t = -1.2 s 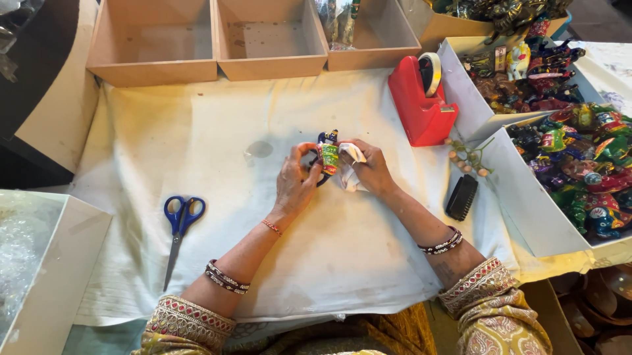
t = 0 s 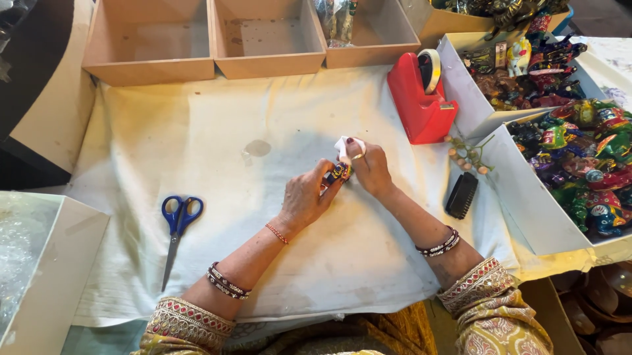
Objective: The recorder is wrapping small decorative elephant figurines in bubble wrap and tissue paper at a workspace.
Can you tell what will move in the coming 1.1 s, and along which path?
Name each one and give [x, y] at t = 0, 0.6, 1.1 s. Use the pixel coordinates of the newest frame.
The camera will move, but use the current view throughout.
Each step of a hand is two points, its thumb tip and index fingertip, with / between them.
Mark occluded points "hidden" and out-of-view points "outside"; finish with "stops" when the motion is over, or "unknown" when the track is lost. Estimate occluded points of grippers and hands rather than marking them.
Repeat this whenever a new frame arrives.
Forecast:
crumpled white tissue: [345, 151] [327, 184] [354, 151]
right hand: [350, 142]/[342, 150] [325, 178]/[323, 162] [355, 137]/[344, 144]

